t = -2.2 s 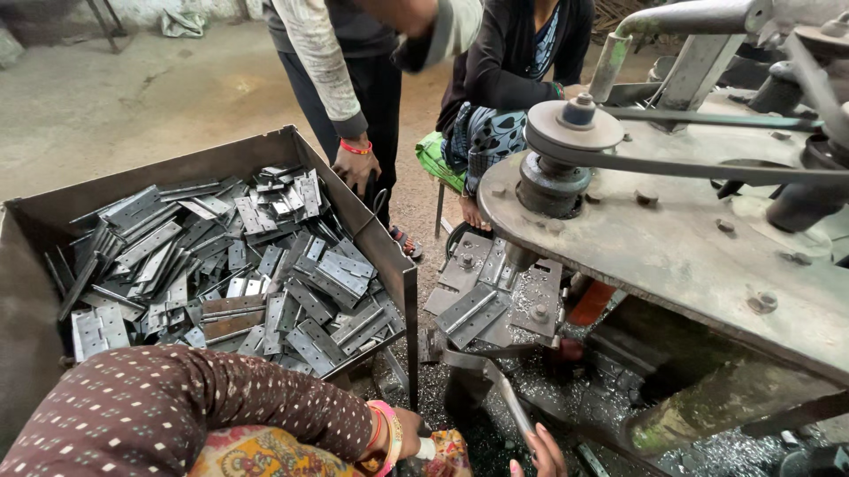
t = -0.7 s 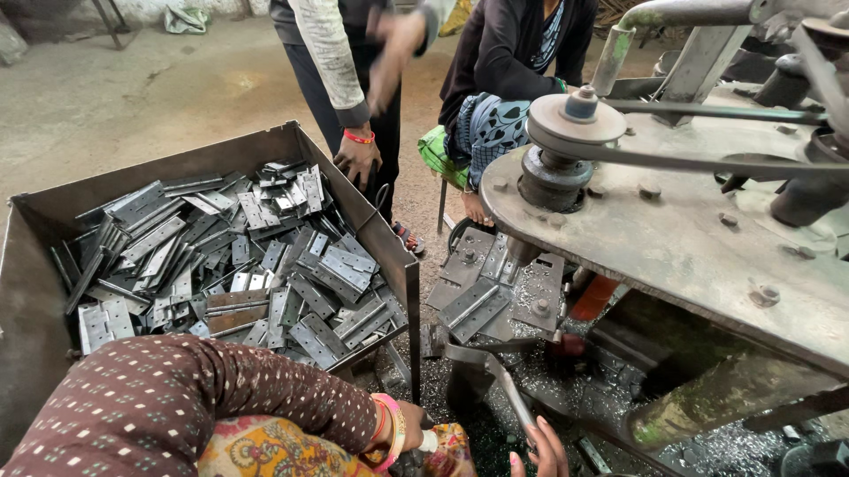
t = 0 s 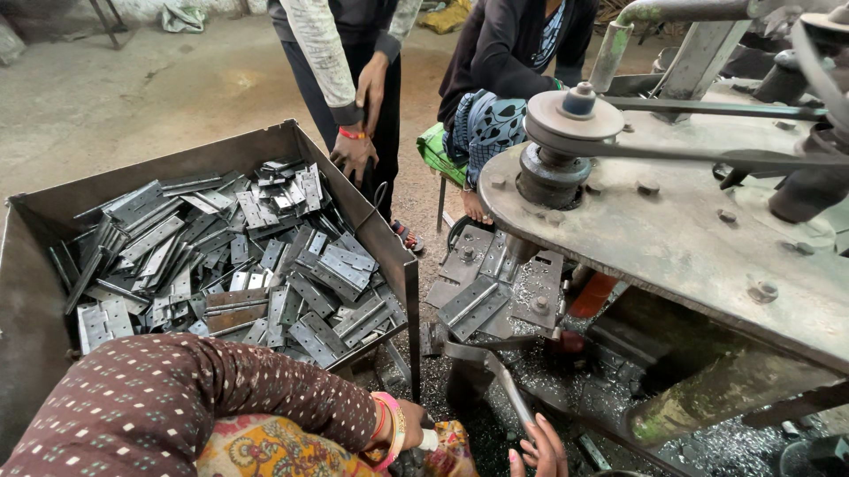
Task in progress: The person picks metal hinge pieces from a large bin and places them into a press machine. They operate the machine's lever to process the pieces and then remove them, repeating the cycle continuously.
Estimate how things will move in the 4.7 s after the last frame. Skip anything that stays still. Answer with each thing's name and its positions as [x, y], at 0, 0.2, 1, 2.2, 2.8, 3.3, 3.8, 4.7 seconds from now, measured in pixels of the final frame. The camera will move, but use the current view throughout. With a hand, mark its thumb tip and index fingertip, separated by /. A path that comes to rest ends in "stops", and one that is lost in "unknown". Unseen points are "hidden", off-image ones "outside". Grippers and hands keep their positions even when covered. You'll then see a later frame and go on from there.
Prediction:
bent steel press lever: [505, 379] [505, 379] [505, 379] [513, 381] [521, 385] [520, 400] [518, 411] [524, 404]
steel butt hinge: [474, 306] [474, 306] [474, 306] [483, 302] [499, 299] [507, 290] stops
right hand: [516, 449]/[534, 426] [515, 451]/[534, 426] [514, 449]/[533, 425] [523, 434]/[540, 422] [524, 418]/[550, 423] [515, 453]/[547, 446] [513, 446]/[534, 453] [519, 442]/[544, 444]

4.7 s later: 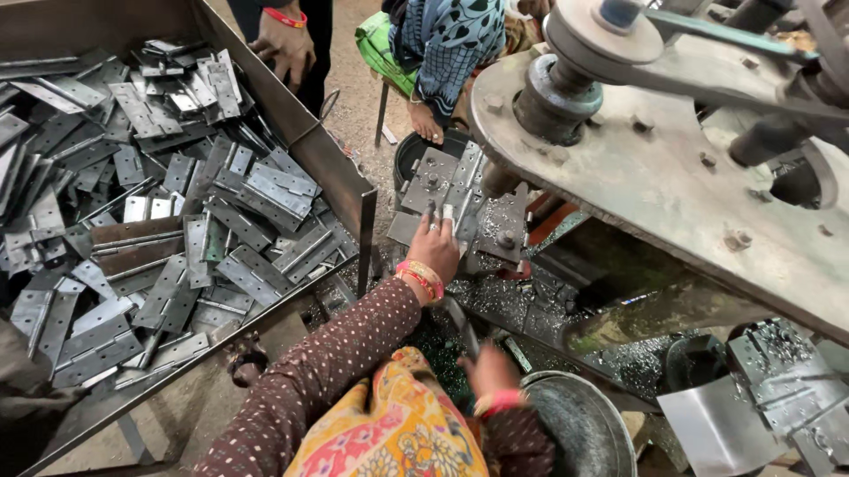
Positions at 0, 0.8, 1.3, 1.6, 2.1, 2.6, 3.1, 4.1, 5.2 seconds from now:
bent steel press lever: [463, 327] [459, 337] [459, 340] [467, 318] [463, 318] [467, 333] [490, 303] [473, 321] [473, 321]
steel butt hinge: [460, 216] [465, 206] [469, 202] [469, 195] [466, 183] [470, 187] [453, 216] stops
left hand: [451, 248]/[444, 239] [454, 244]/[444, 239] [458, 238]/[454, 237] [455, 236]/[454, 240] [458, 221]/[452, 219] [463, 229]/[458, 224] [444, 231]/[442, 218] [281, 246]/[283, 231] [262, 267]/[268, 253]
right hand: [458, 362]/[479, 361] [457, 368]/[472, 373] [456, 369]/[473, 372] [462, 358]/[481, 354] [460, 356]/[480, 352] [463, 368]/[482, 368] [496, 321]/[509, 319] [354, 300]/[371, 265] [334, 307]/[328, 309]

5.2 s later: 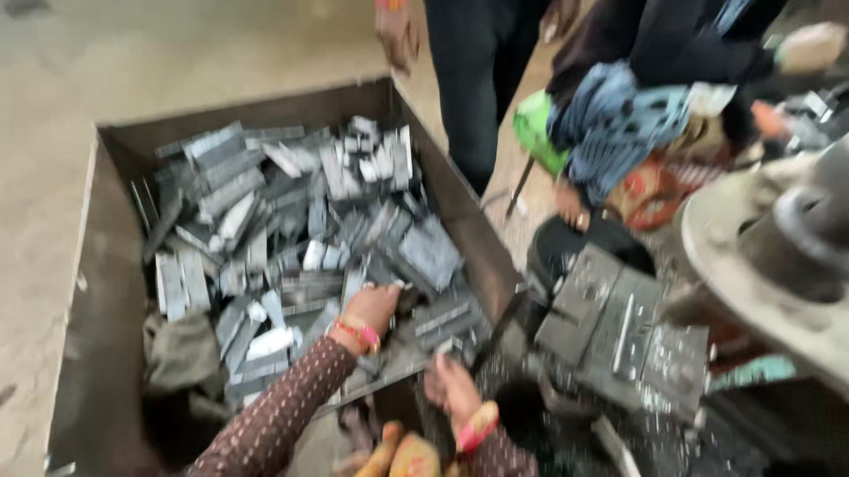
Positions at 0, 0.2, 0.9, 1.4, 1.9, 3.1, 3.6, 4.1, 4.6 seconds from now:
steel butt hinge: hidden hidden hidden hidden hidden hidden hidden [313, 243] [428, 315]
left hand: [385, 306]/[393, 293] [392, 242]/[405, 223] [406, 278]/[407, 274] [352, 286]/[332, 263] [365, 279]/[343, 266] [397, 282]/[404, 266] [291, 258]/[296, 233] [285, 258]/[295, 250] [409, 335]/[420, 304]
right hand: [444, 362]/[436, 360] [423, 359]/[420, 353] [423, 388]/[414, 381] [423, 408]/[415, 399] [408, 415]/[403, 404] [451, 313]/[446, 309] [438, 384]/[442, 373] [423, 383]/[426, 364] [429, 324]/[423, 310]

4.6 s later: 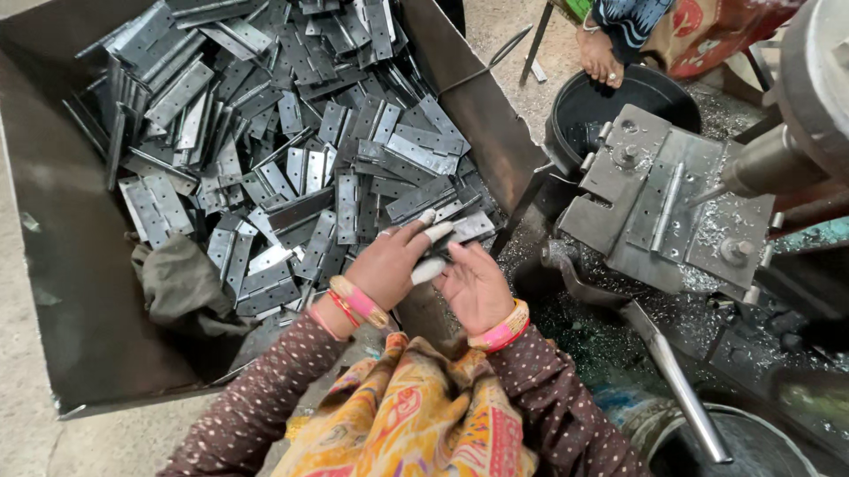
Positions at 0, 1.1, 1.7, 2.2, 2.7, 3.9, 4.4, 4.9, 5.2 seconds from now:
bent steel press lever: [657, 347] [613, 302] [660, 264] [650, 299] [646, 302] [639, 320] [630, 316] [632, 291] [627, 300]
steel butt hinge: [454, 235] hidden outside [652, 195] [673, 227] [675, 199] [675, 182] [676, 175] [673, 182]
left hand: [435, 259]/[443, 223] [515, 298]/[506, 297] outside [653, 221]/[633, 219] [645, 269]/[636, 249] [656, 235]/[643, 213] [644, 220]/[640, 203] [643, 220]/[631, 203] [638, 228]/[630, 207]
right hand: [456, 245]/[447, 229] [569, 339]/[588, 309] [658, 301]/[691, 293] [636, 346]/[680, 322] [639, 345]/[680, 334] [634, 358]/[661, 360] [629, 356]/[662, 358] [628, 327]/[660, 325] [617, 304]/[647, 310]

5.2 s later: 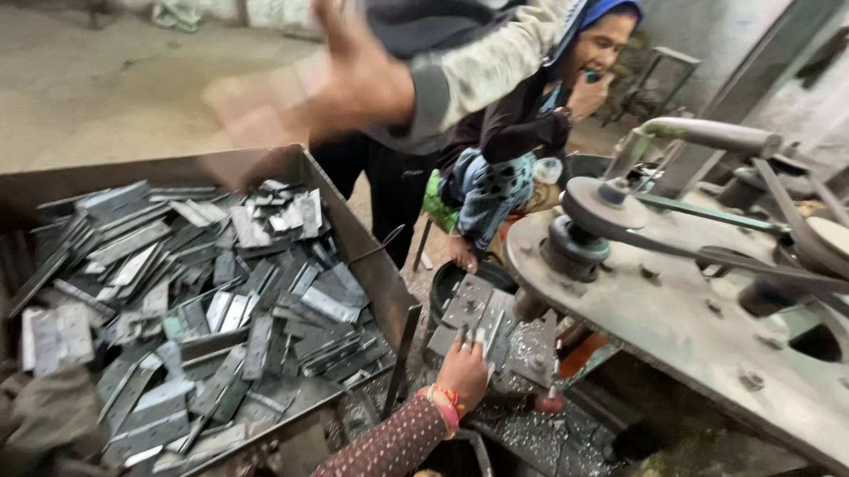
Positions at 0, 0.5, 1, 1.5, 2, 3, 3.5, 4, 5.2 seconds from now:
bent steel press lever: [497, 441] [490, 455] [484, 460] [472, 454] [498, 409] [508, 432] [504, 434] [490, 465] [507, 458]
steel butt hinge: [492, 331] [494, 323] [498, 310] [483, 301] [497, 294] [497, 294] [497, 294] [497, 294] hidden
steel butt hinge: hidden hidden hidden hidden hidden [464, 338] [489, 333] [485, 341] [496, 328]
left hand: [482, 366]/[477, 352] [483, 366]/[479, 359] [488, 352]/[484, 349] [472, 335]/[467, 336] [409, 367]/[406, 347] [472, 363]/[459, 334] [484, 356]/[481, 342] [475, 370]/[474, 351] [485, 364]/[481, 359]
right hand: [487, 441]/[510, 445] outside outside outside [505, 443]/[523, 429] [507, 465]/[524, 442] [496, 458]/[522, 469] outside outside

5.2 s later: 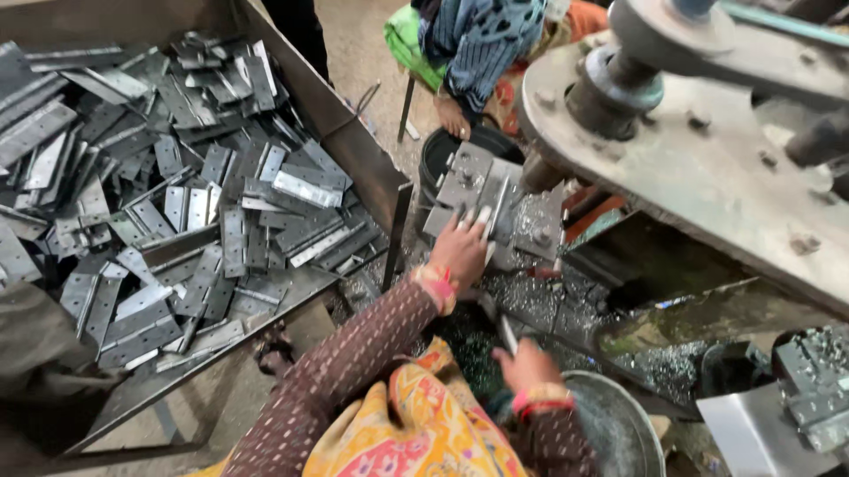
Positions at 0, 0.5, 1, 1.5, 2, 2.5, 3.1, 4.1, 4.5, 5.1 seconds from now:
bent steel press lever: [504, 329] [499, 315] [497, 328] [486, 320] [487, 321] [518, 321] [510, 312] [483, 331] [498, 306] [500, 311]
steel butt hinge: [496, 208] [499, 190] [501, 195] [493, 174] [504, 166] [489, 270] [468, 213] [488, 216] [487, 200] [497, 186]
left hand: [485, 247]/[479, 242] [490, 236]/[482, 234] [486, 233]/[482, 230] [485, 208]/[476, 205] [491, 213]/[485, 212] [474, 276]/[482, 258] [472, 229]/[451, 197] [477, 250]/[475, 234] [478, 228]/[474, 222] [488, 222]/[484, 218]
right hand: [496, 356]/[519, 357] [495, 347]/[518, 349] [493, 352]/[514, 354] [484, 351]/[504, 355] [485, 351]/[502, 362] [535, 299]/[556, 293] [531, 302]/[548, 299] [479, 361]/[497, 365] [492, 332]/[517, 333] [491, 334]/[513, 338]

